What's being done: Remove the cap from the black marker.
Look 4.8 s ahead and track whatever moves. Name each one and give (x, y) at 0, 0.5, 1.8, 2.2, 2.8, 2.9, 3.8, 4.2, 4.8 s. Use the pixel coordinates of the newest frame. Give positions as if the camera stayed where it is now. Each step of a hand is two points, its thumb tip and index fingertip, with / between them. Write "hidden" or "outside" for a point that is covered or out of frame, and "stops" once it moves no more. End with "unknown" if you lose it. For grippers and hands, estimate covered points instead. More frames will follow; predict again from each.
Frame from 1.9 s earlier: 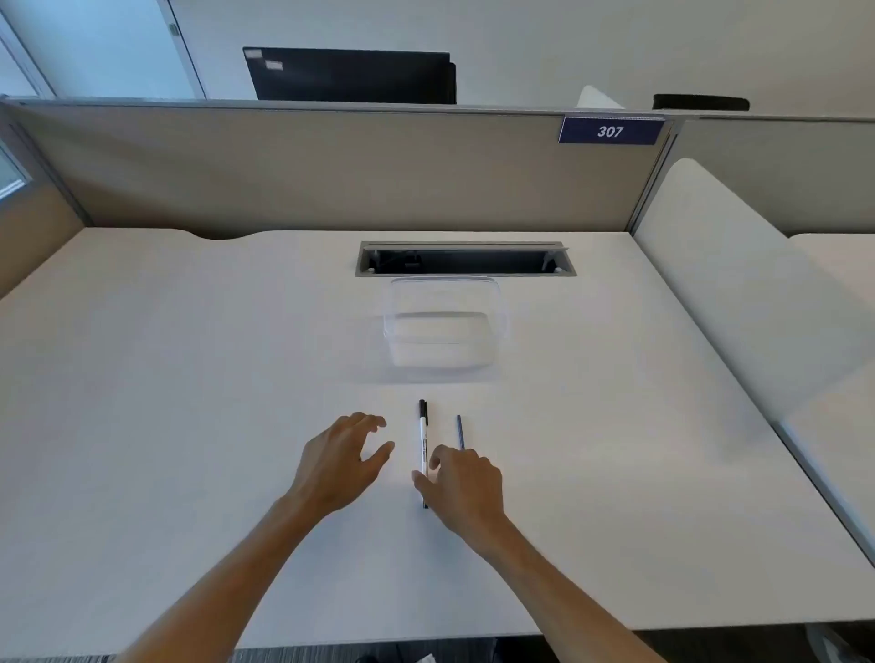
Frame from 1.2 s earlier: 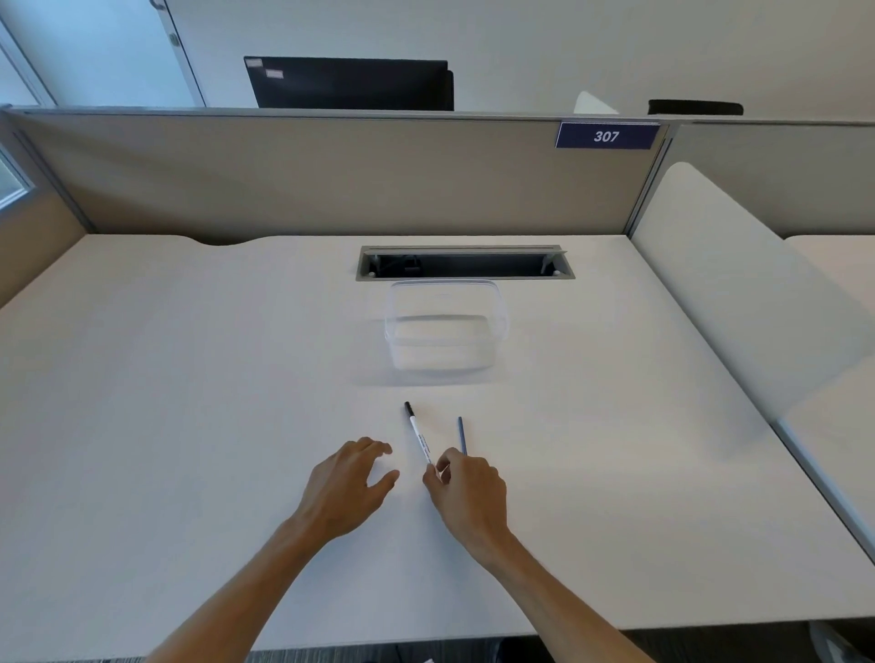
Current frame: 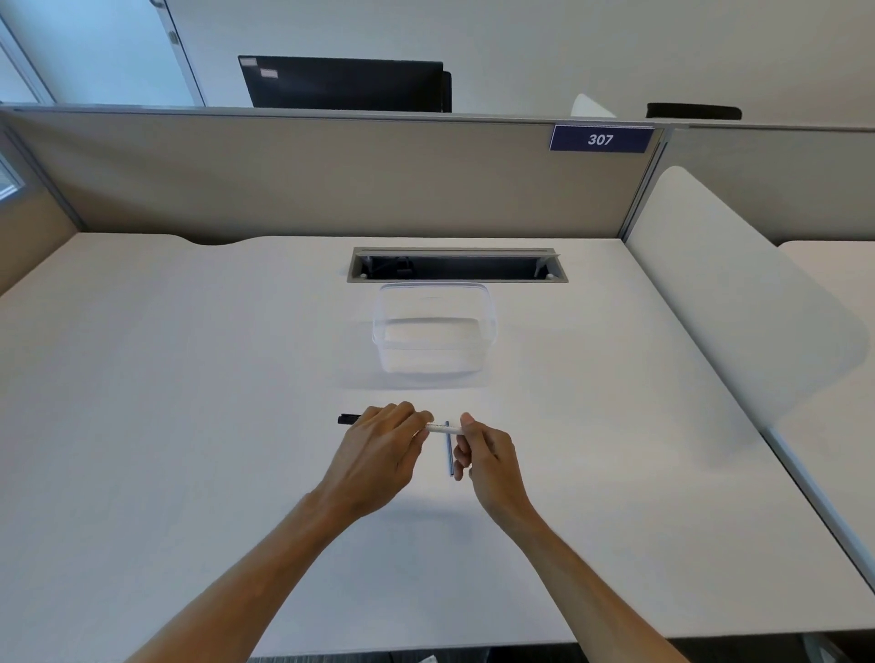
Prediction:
white marker with black cap: (403, 425) (393, 426) (394, 411) (391, 398) (389, 399) (387, 394) (389, 391) (394, 376) (384, 378)
left hand: (423, 427)/(427, 424) (426, 434)/(436, 423) (449, 405)/(443, 425) (442, 404)/(428, 401) (448, 397)/(444, 405) (444, 396)/(437, 397) (453, 384)/(446, 407) (452, 384)/(441, 382) (445, 374)/(438, 387)
right hand: (466, 415)/(465, 459) (459, 404)/(443, 454) (466, 371)/(453, 422) (470, 363)/(480, 423) (470, 363)/(483, 415) (469, 363)/(477, 420) (474, 347)/(464, 405) (469, 347)/(475, 402) (469, 342)/(470, 395)

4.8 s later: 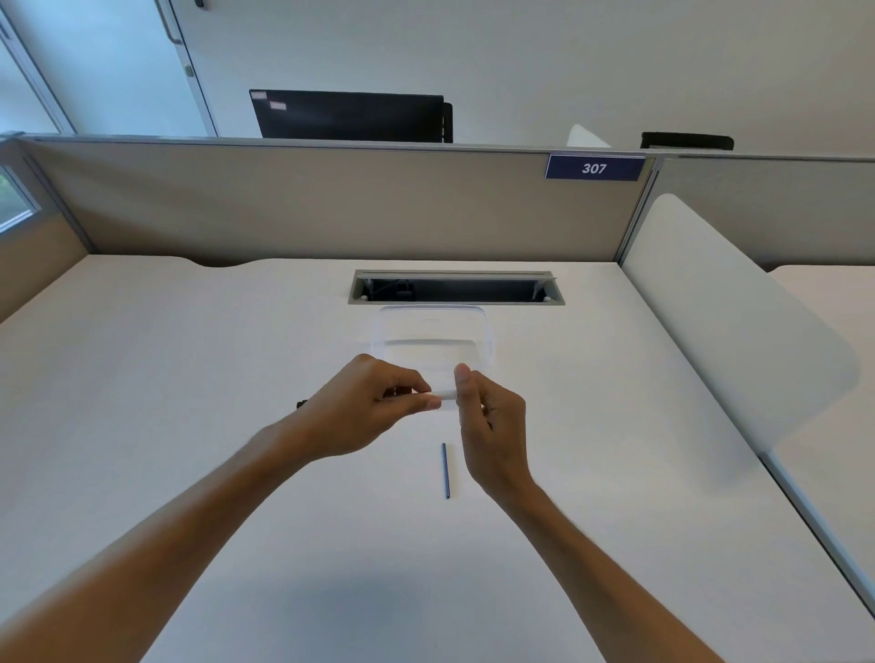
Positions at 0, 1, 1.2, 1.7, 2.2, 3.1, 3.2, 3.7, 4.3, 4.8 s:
left hand: (437, 396)/(432, 409) (430, 393)/(415, 397) (431, 392)/(414, 397) (426, 394)/(410, 396) (428, 400)/(413, 400) (426, 400)/(412, 401) (426, 399)/(412, 401) (426, 398)/(412, 399) (427, 388)/(411, 392) (434, 390)/(417, 390)
right hand: (461, 364)/(462, 417) (460, 380)/(454, 397) (464, 379)/(458, 412) (451, 398)/(451, 397) (460, 390)/(455, 405) (457, 391)/(455, 413) (454, 394)/(452, 406) (462, 380)/(452, 417) (454, 390)/(452, 391) (459, 358)/(461, 413)

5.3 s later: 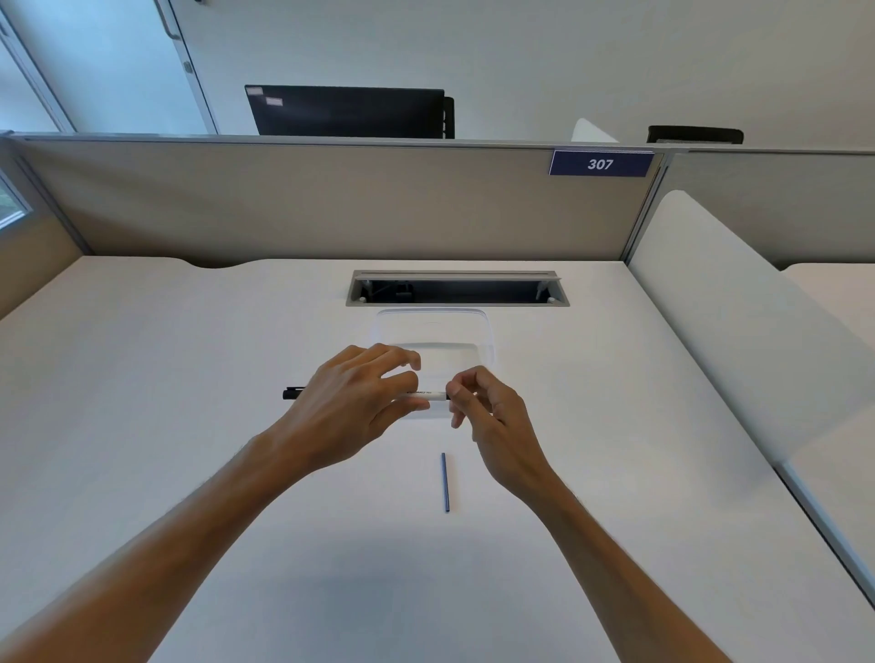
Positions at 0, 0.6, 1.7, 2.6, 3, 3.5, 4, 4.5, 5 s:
white marker with black cap: (365, 395) (373, 400) (374, 391) (358, 386) (357, 386) (355, 385) (356, 389) (351, 393) (345, 412)
short black end cap: (448, 396) hidden (452, 388) (453, 381) (454, 385) (452, 386) (452, 389) (456, 381) (450, 420)
left hand: (423, 399)/(407, 400) (432, 401)/(432, 397) (425, 401)/(425, 393) (413, 393)/(400, 390) (412, 391)/(395, 387) (411, 390)/(395, 387) (413, 391)/(395, 392) (405, 391)/(390, 392) (388, 404)/(380, 410)
right hand: (452, 381)/(448, 404) (458, 364)/(471, 425) (452, 368)/(453, 402) (468, 371)/(458, 390) (473, 383)/(462, 384) (466, 383)/(462, 387) (468, 386)/(462, 391) (473, 389)/(476, 378) (468, 417)/(466, 408)

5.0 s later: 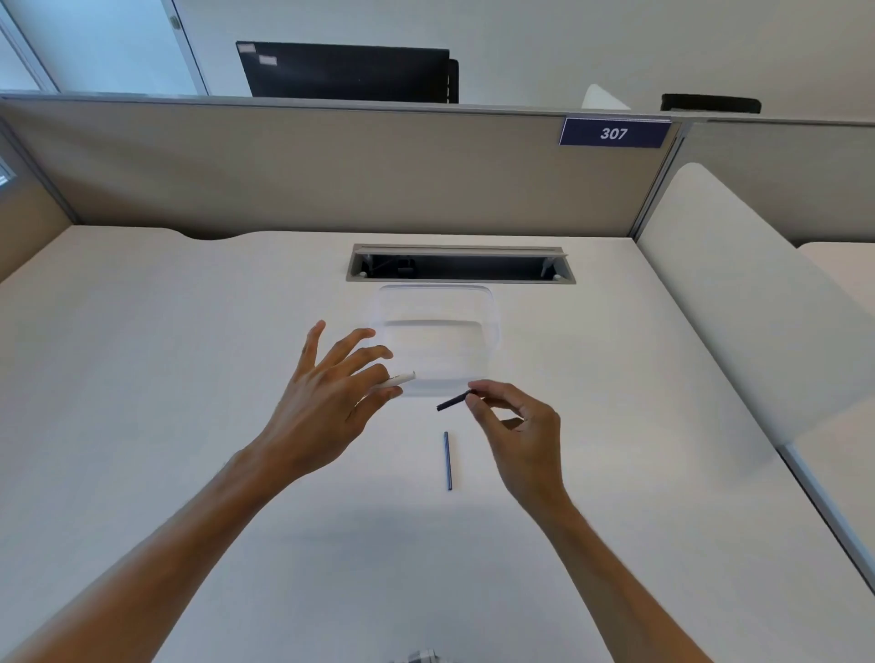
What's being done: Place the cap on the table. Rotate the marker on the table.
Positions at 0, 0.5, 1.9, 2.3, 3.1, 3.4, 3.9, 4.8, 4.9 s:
white marker with black cap: (347, 392) (340, 407) (363, 405) (386, 408) (420, 395) (429, 397) (401, 413) (363, 427) (362, 415)
short black end cap: (455, 401) (420, 448) (408, 456) stops
left hand: (392, 385)/(384, 390) (380, 395)/(377, 398) (390, 388)/(396, 399) (402, 361)/(409, 387) (395, 389)/(396, 399) (398, 401)/(407, 407) (337, 469)/(324, 446) (319, 485)/(309, 444) (319, 485)/(308, 444)
right hand: (474, 398)/(472, 389) (422, 452)/(423, 453) (397, 435)/(390, 430) (396, 416)/(366, 437) (448, 397)/(447, 401) (426, 401)/(419, 400) (388, 424)/(388, 428) (359, 435)/(365, 444) (358, 421)/(364, 430)

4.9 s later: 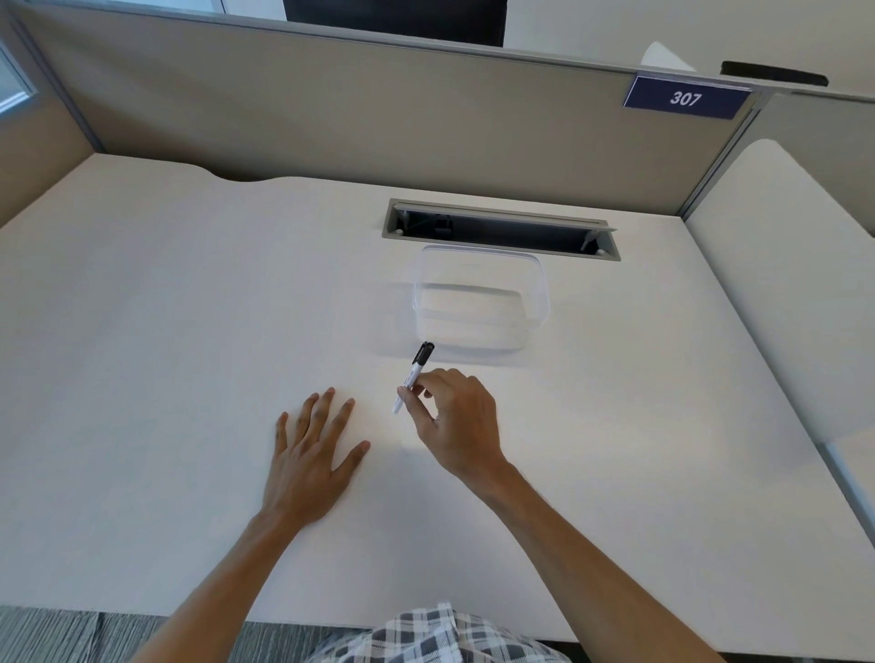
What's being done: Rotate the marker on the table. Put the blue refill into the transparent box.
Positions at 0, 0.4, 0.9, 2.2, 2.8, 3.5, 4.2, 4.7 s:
white marker with black cap: (413, 377) (413, 400) (419, 379) (423, 385) (452, 320) (413, 374) (403, 400) (356, 393)
blue refill: hidden hidden hidden (405, 418) (417, 401) stops
left hand: (359, 442)/(346, 401) (359, 443)/(345, 400) (358, 442)/(346, 400) (359, 444)/(346, 400) (359, 442)/(346, 400) (364, 398)/(349, 365) (395, 402)/(392, 394) (354, 392)/(352, 391)
right hand: (409, 383)/(413, 392) (410, 410)/(415, 422) (416, 387)/(417, 400) (417, 393)/(419, 406) (437, 334)/(440, 350) (417, 388)/(420, 398) (408, 389)/(406, 407) (434, 396)/(422, 382)

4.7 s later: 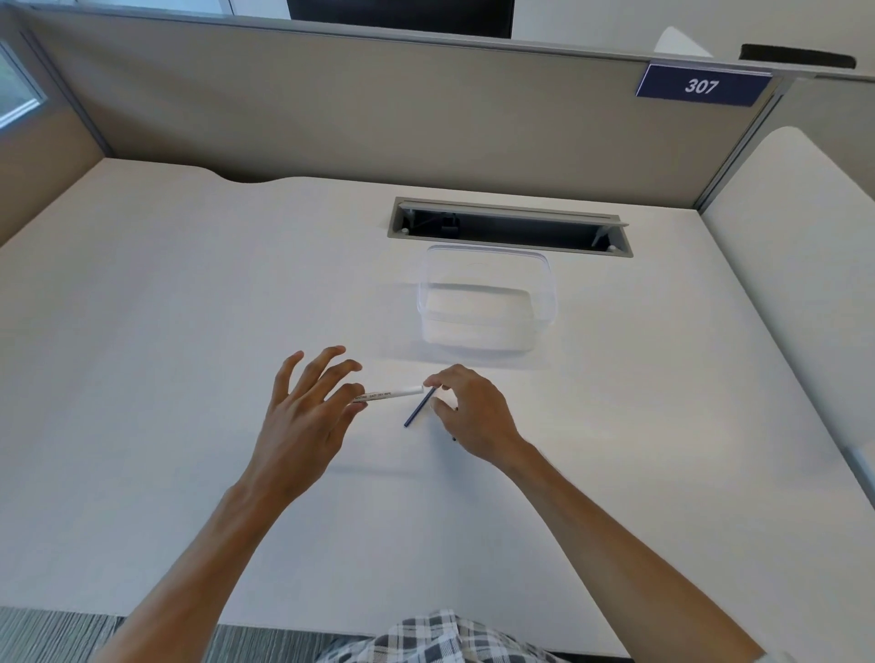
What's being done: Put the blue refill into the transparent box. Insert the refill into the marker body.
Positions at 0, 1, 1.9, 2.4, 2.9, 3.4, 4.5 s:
white marker with black cap: (358, 399) (361, 395) (371, 396) (375, 400) (388, 417) (389, 422) (413, 420)
blue refill: (421, 406) (425, 377) (473, 318) stops
blue refill: (492, 435) (492, 435) (492, 435) (492, 435) (492, 434) (508, 416) (525, 410)
left hand: (356, 399)/(355, 397) (358, 396)/(357, 393) (370, 397)/(368, 395) (375, 401)/(372, 399) (387, 419)/(384, 417) (389, 423)/(384, 423) (414, 422)/(409, 418)
right hand: (439, 400)/(427, 386) (435, 378)/(436, 379) (483, 282)/(485, 284) (497, 404)/(496, 401) (486, 437)/(498, 441) (515, 422)/(511, 424) (531, 411)/(526, 409)

